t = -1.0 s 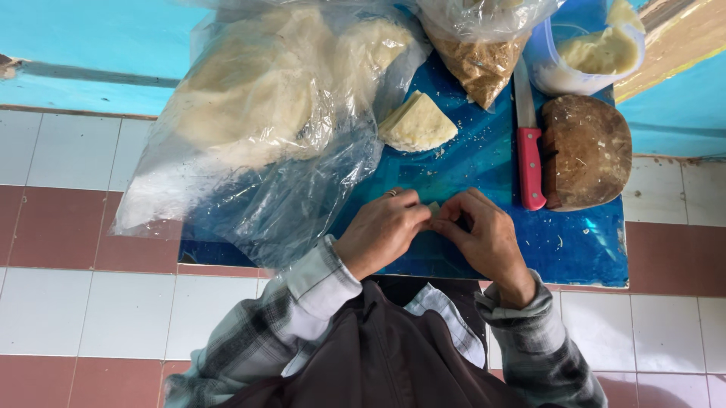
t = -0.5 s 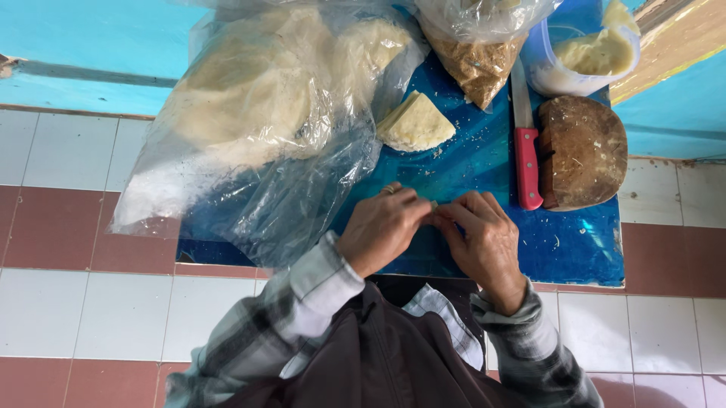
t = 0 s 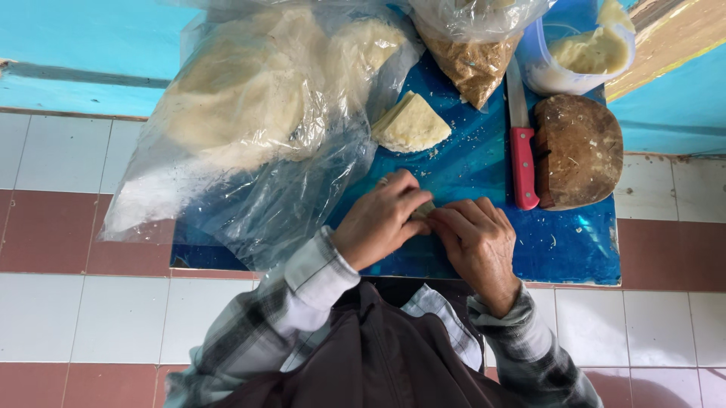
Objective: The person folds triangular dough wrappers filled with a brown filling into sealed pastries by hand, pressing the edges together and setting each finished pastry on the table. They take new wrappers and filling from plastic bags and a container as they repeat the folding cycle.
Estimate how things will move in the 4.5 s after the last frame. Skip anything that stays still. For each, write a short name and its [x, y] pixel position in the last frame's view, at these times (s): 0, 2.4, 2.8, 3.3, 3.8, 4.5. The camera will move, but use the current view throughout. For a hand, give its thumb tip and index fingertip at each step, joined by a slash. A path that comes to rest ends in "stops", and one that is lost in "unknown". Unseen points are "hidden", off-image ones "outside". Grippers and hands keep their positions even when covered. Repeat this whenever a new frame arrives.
right hand: [434, 223]/[436, 213] [412, 145]/[412, 123] [421, 135]/[421, 125] [421, 136]/[422, 123] [421, 131]/[423, 119] [431, 125]/[431, 116]

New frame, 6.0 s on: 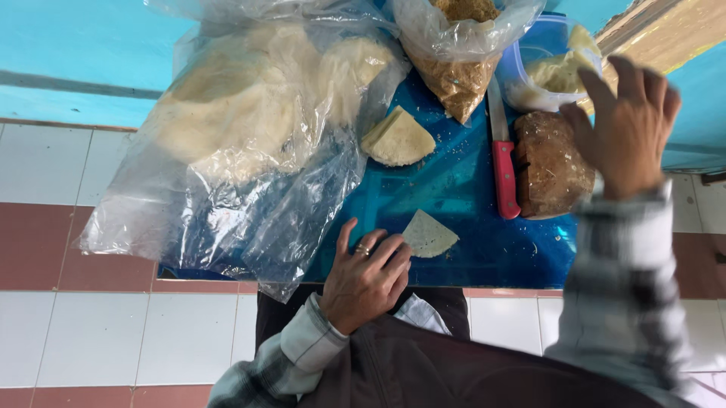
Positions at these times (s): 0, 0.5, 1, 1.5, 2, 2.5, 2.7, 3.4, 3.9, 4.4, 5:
cream plastic spoon: hidden hidden hidden hidden hidden [465, 8] [481, 11] outside [463, 202] [443, 237] [440, 245]
left hand: [404, 266]/[407, 250] [404, 258]/[403, 246] [404, 259]/[401, 247] [403, 259]/[400, 250] [404, 258]/[402, 248] [410, 263]/[408, 250] [405, 252]/[403, 245] [401, 247]/[396, 240] [398, 247]/[394, 239] stops
right hand: [560, 114]/[576, 89] [565, 141]/[550, 124] [423, 253]/[422, 212] [419, 265]/[425, 218] [547, 93]/[555, 68] outside outside outside [509, 186]/[498, 186] [481, 251]/[476, 243] [486, 262]/[472, 254]

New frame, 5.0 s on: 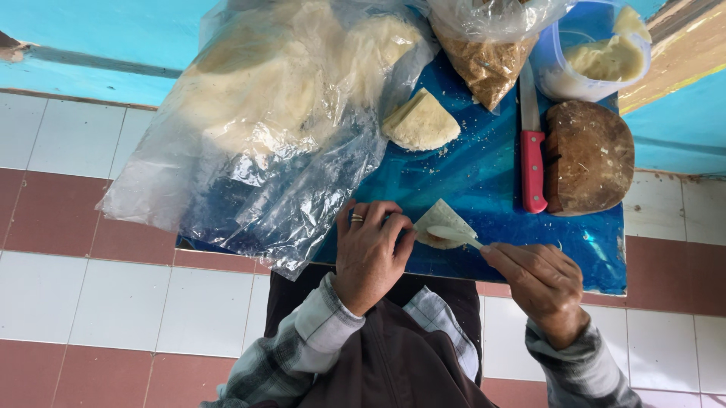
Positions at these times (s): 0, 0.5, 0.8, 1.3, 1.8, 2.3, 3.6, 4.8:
cream plastic spoon: [456, 237] [588, 29] [579, 11] outside [480, 230] [469, 241] hidden hidden
left hand: [411, 235]/[405, 232] [413, 235]/[407, 231] [413, 233]/[407, 231] [417, 233]/[408, 230] [415, 230]/[407, 224] [415, 229]/[409, 228] [426, 249]/[434, 238] [428, 232]/[431, 223]
right hand: [504, 258]/[489, 248] [635, 72]/[637, 78] outside outside [524, 237]/[522, 231] [509, 268]/[498, 256] [462, 237]/[475, 228] [443, 232]/[447, 221]

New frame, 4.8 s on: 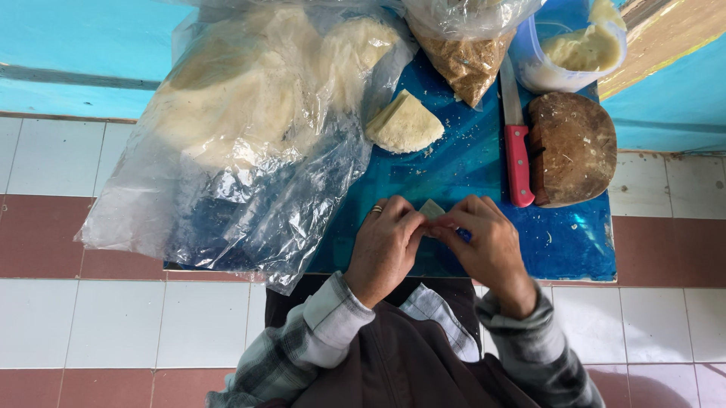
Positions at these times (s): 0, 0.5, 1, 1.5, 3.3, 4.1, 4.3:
left hand: [421, 232]/[423, 223] [425, 229]/[424, 226] [426, 225]/[423, 224] [426, 223]/[429, 215] outside [378, 152]/[385, 139] [384, 162]/[396, 135]
right hand: [435, 231]/[439, 220] [438, 236]/[441, 223] [435, 223]/[440, 212] [436, 217]/[441, 206] [484, 198]/[486, 185] [416, 130]/[411, 120] [418, 122]/[414, 113]

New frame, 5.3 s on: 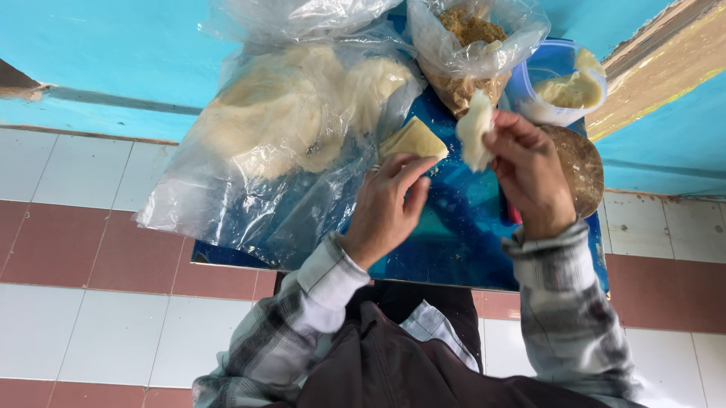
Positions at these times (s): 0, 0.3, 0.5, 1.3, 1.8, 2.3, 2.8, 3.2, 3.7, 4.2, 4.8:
triangular dough wrapper with a ragged edge: [475, 131] [465, 185] [463, 199] [428, 219] [432, 241] stops
triangular dough wrapper: hidden hidden hidden [386, 203] [407, 211] [454, 215] [457, 194] stops
left hand: [424, 184]/[431, 157] [462, 196]/[450, 159] [480, 246]/[464, 203] [370, 203]/[371, 193] [393, 211]/[394, 202] [429, 235]/[431, 220] [409, 244]/[402, 243] [408, 252]/[412, 240] [409, 253]/[414, 243] [410, 251]/[416, 236] [410, 250]/[417, 236]
right hand: [494, 132]/[488, 117] [478, 196]/[472, 167] [480, 210]/[471, 184] [453, 241]/[437, 229] [449, 288]/[424, 254] [461, 220]/[455, 208] [450, 235]/[455, 222] [561, 128]/[570, 122] [578, 118]/[574, 92] [463, 242]/[429, 220] [456, 241]/[428, 220]

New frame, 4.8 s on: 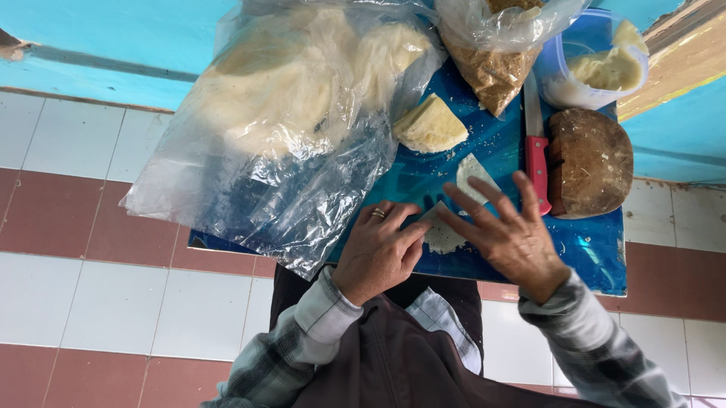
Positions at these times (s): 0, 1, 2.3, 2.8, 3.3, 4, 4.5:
cream plastic spoon: hidden hidden hidden outside outside [551, 57] [465, 229]
left hand: [419, 239]/[426, 224] [449, 203]/[457, 181] [415, 241]/[426, 223] [419, 236]/[410, 230] [418, 232]/[409, 231] [418, 235]/[412, 226] [415, 225]/[411, 204]
right hand: [467, 229]/[438, 207] [542, 204]/[516, 177] [544, 18]/outside outside outside [618, 59]/[618, 52] [510, 235]/[511, 229]

